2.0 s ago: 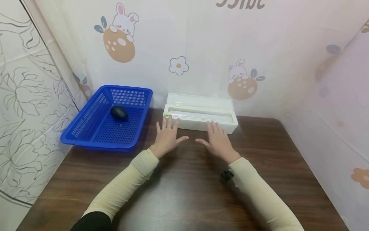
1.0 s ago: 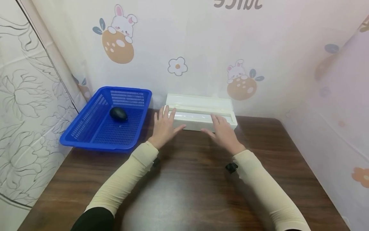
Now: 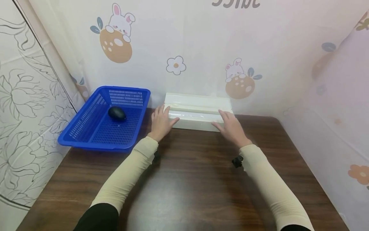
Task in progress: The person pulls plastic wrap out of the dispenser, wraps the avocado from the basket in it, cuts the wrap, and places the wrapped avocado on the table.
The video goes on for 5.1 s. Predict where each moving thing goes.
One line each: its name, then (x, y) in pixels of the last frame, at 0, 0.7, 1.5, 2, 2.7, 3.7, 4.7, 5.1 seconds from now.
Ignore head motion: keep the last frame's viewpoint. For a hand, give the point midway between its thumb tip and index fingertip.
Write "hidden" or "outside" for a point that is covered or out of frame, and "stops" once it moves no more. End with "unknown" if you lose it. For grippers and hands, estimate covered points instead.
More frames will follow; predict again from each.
left hand: (180, 112) (178, 112) (177, 111) (178, 112) (176, 110) (176, 109) (177, 106) (176, 106)
right hand: (222, 116) (229, 117) (232, 118) (233, 119) (235, 114) (234, 115) (236, 112) (237, 112)

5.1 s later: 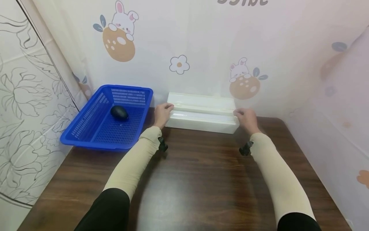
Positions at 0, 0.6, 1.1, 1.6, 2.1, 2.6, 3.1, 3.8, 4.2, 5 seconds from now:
clear plastic wrap sheet: (203, 115) (203, 115) (204, 114) (204, 114) (204, 112) (204, 112) (204, 111) (205, 110) (205, 109) (206, 107)
left hand: (179, 106) (178, 104) (178, 102) (179, 100) (179, 99) (178, 98) (178, 98) (178, 95) (177, 93) (177, 89)
right hand: (242, 113) (243, 112) (245, 109) (244, 108) (246, 105) (247, 103) (248, 103) (250, 102) (252, 100) (256, 94)

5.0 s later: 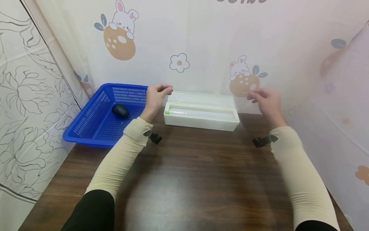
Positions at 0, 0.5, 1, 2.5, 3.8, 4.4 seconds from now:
clear plastic wrap sheet: (206, 105) (207, 103) (208, 101) (210, 99) (211, 107) (209, 121)
left hand: (177, 87) (177, 84) (176, 81) (173, 76) (169, 91) (167, 119)
right hand: (255, 92) (258, 89) (261, 85) (274, 83) (285, 103) (283, 132)

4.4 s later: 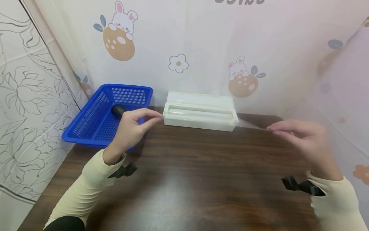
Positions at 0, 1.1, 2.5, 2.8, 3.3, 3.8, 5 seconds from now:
clear plastic wrap sheet: (208, 121) (203, 145) (199, 152) (200, 153) stops
left hand: (166, 118) (168, 167) (168, 182) (168, 184) (170, 183) (169, 180) (169, 173)
right hand: (280, 132) (260, 176) (242, 193) (242, 193) (243, 191) (241, 186) (239, 184)

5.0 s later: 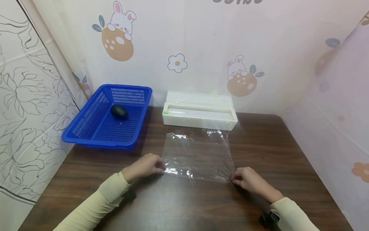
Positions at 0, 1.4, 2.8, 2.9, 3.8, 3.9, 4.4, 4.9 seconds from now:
left hand: (169, 172) (171, 158) (164, 128) (163, 126) (158, 105) (156, 103) (149, 96) (143, 91)

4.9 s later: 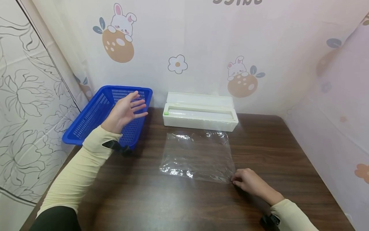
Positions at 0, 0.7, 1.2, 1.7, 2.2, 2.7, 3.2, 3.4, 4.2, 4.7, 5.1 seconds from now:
left hand: (143, 93) (130, 88) (122, 91) (116, 94) (112, 96) (109, 100) (107, 102) (107, 102) (115, 104) (119, 104) (119, 107)

